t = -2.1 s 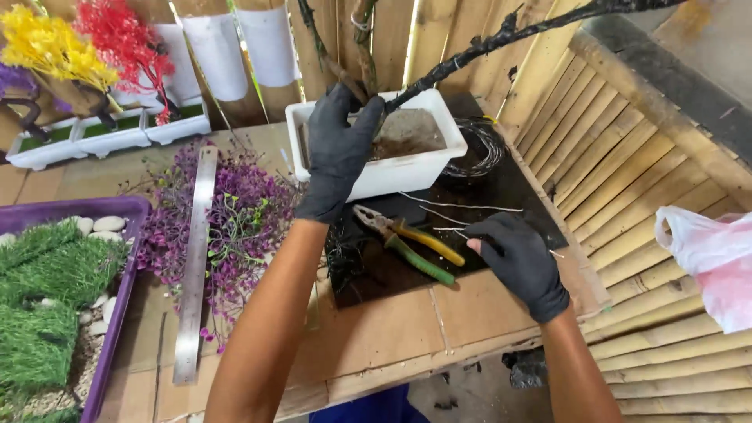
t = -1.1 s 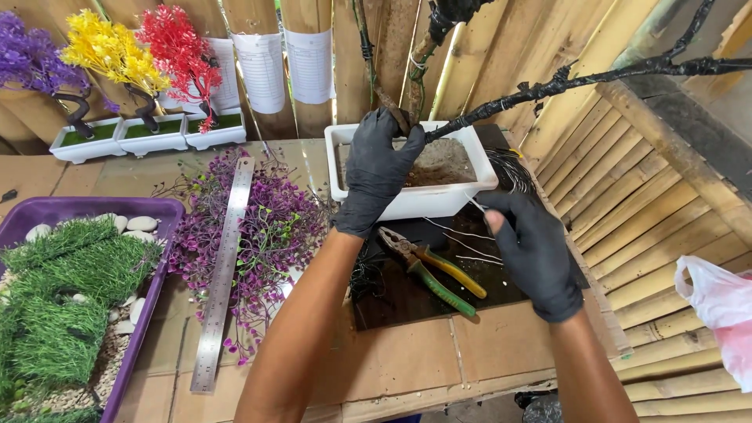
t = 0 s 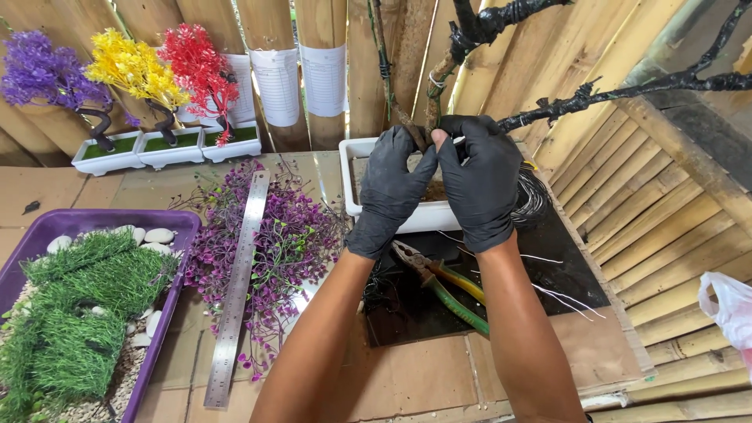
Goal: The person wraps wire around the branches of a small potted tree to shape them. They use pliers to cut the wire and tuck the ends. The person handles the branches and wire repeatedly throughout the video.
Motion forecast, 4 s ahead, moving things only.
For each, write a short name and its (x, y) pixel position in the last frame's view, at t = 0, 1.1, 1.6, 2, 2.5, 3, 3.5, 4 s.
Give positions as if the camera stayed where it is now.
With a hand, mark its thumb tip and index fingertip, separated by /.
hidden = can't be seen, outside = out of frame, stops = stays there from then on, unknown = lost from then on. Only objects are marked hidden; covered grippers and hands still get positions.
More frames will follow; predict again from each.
short white wire piece: (456, 140) (457, 134) (436, 136) (434, 133) (438, 111) (443, 87) stops
left hand: (438, 145)/(429, 136) (437, 146)/(429, 135) (435, 144)/(428, 137) (428, 145)/(405, 135) (389, 117)/(388, 125) (443, 105)/(429, 85) (446, 90)/(435, 91) (438, 90)/(432, 91)
right hand: (432, 126)/(442, 122) (439, 122)/(454, 114) (427, 92)/(445, 80) (432, 95)/(440, 89) (434, 99)/(447, 95) (442, 97)/(451, 94) (442, 93)/(451, 91) (444, 94)/(448, 88)

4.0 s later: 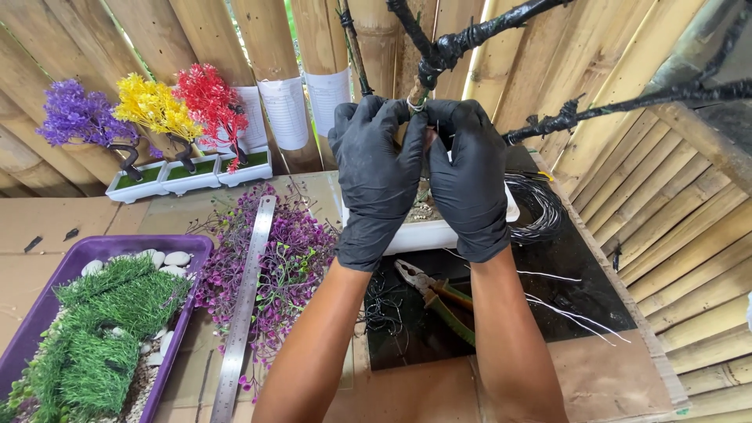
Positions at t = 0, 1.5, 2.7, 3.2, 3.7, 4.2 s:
right hand: (423, 118)/(426, 111) (441, 112)/(440, 98) (434, 112)/(432, 103) (432, 111)/(435, 107) (433, 115)/(432, 113) (451, 107)/(445, 94)

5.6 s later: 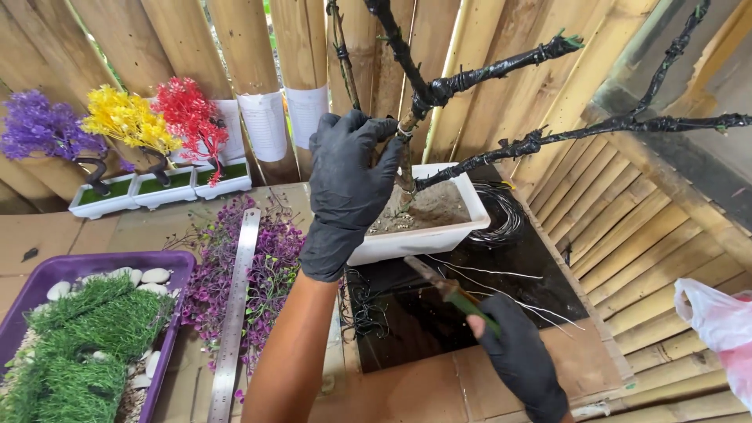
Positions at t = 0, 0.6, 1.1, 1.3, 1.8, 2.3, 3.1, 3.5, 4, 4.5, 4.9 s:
pliers with green and yellow handles: (450, 291) (434, 217) (426, 207) (426, 202) (429, 203) (428, 201) (426, 202) (429, 202) (422, 209) (470, 223) (458, 192)
left hand: (400, 139)/(394, 125) (398, 134)/(407, 109) (402, 139)/(401, 127) (401, 141)/(400, 129) (399, 139)/(402, 126) (403, 139)/(404, 127) (401, 139)/(401, 127) (404, 138)/(403, 126) (401, 138)/(399, 125) (392, 154)/(395, 123) (380, 149)/(393, 121)
right hand: (471, 318)/(480, 329) (473, 244)/(457, 274) (476, 231)/(457, 261) (481, 226)/(470, 253) (487, 227)/(476, 249) (488, 228)/(474, 251) (481, 234)/(468, 255) (478, 240)/(461, 262) (466, 248)/(451, 269) (470, 278)/(485, 269) (449, 256)/(460, 224)

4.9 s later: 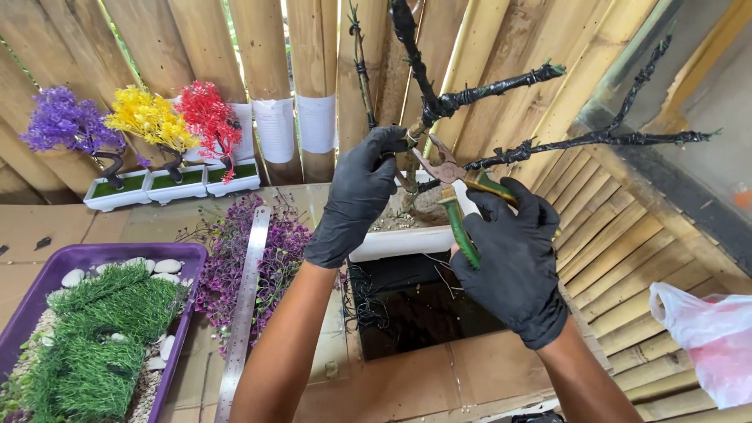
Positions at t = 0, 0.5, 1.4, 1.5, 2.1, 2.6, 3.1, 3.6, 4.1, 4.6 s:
pliers with green and yellow handles: (461, 188) (453, 186) (448, 184) (448, 185) (452, 183) (452, 184) (490, 246) (438, 293) (433, 298) (432, 297)
left hand: (389, 152)/(402, 128) (397, 156)/(404, 135) (395, 164)/(401, 136) (393, 163)/(401, 137) (401, 176)/(406, 138) (399, 174)/(406, 135) (410, 153)/(421, 150) (426, 150)/(435, 148) (428, 154)/(440, 141) (419, 143)/(413, 144)
right hand: (449, 246)/(460, 217) (448, 238)/(455, 212) (445, 241)/(447, 210) (446, 240)/(448, 209) (450, 233)/(453, 205) (450, 243)/(451, 212) (482, 301)/(498, 294) (452, 336)/(450, 312) (453, 334)/(445, 319) (447, 338)/(450, 325)

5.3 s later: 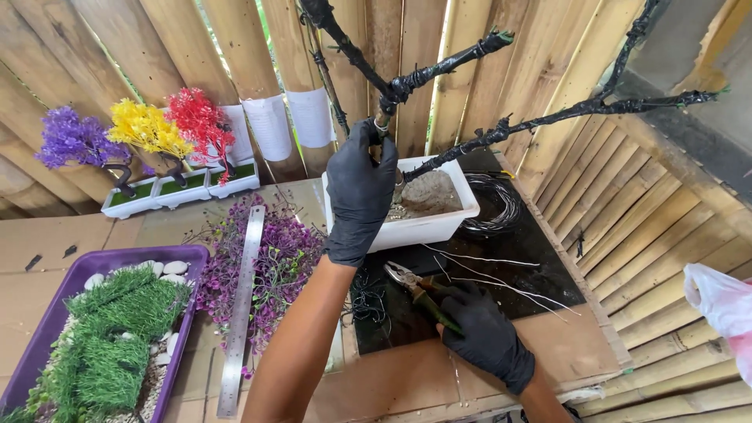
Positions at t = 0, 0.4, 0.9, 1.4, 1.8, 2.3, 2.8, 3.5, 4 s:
pliers with green and yellow handles: (423, 290) (447, 280) (395, 207) (394, 199) (392, 197) (389, 197) (417, 243) (421, 296) (413, 288)
left hand: (385, 138)/(377, 137) (385, 131)/(371, 141) (381, 133)/(379, 117) (390, 125)/(378, 122) (389, 122)/(381, 125) (386, 128)/(381, 126) (390, 144)/(381, 113) (382, 153)/(376, 160) (387, 154)/(375, 157)
right hand: (443, 325)/(436, 306) (469, 316)/(459, 308) (428, 236)/(409, 233) (415, 216)/(399, 219) (433, 223)/(420, 246) (417, 225)/(407, 247) (438, 275)/(433, 292) (442, 323)/(447, 307) (422, 318)/(436, 303)

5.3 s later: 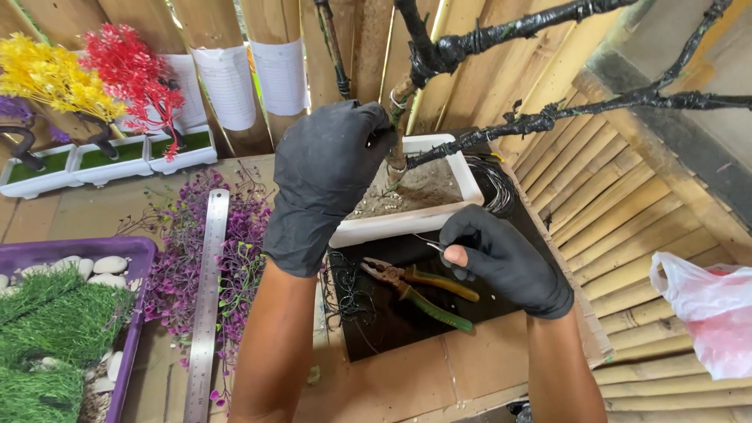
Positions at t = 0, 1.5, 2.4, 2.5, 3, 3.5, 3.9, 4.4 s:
short white wire piece: (429, 242) (400, 158) (409, 140) (407, 142) (396, 139) (397, 138) (399, 143) (403, 157)
left hand: (389, 134)/(380, 134) (392, 136)/(381, 140) (391, 136)/(385, 108) (390, 136)/(387, 108) (401, 137)/(388, 130) (401, 134)/(390, 130) (394, 135)/(383, 130) (399, 146)/(390, 148)
right hand: (442, 248)/(442, 246) (389, 156)/(407, 157) (411, 150)/(416, 161) (412, 153)/(413, 165) (403, 150)/(408, 156) (396, 151)/(403, 155) (396, 159)/(402, 164) (397, 164)/(407, 170)

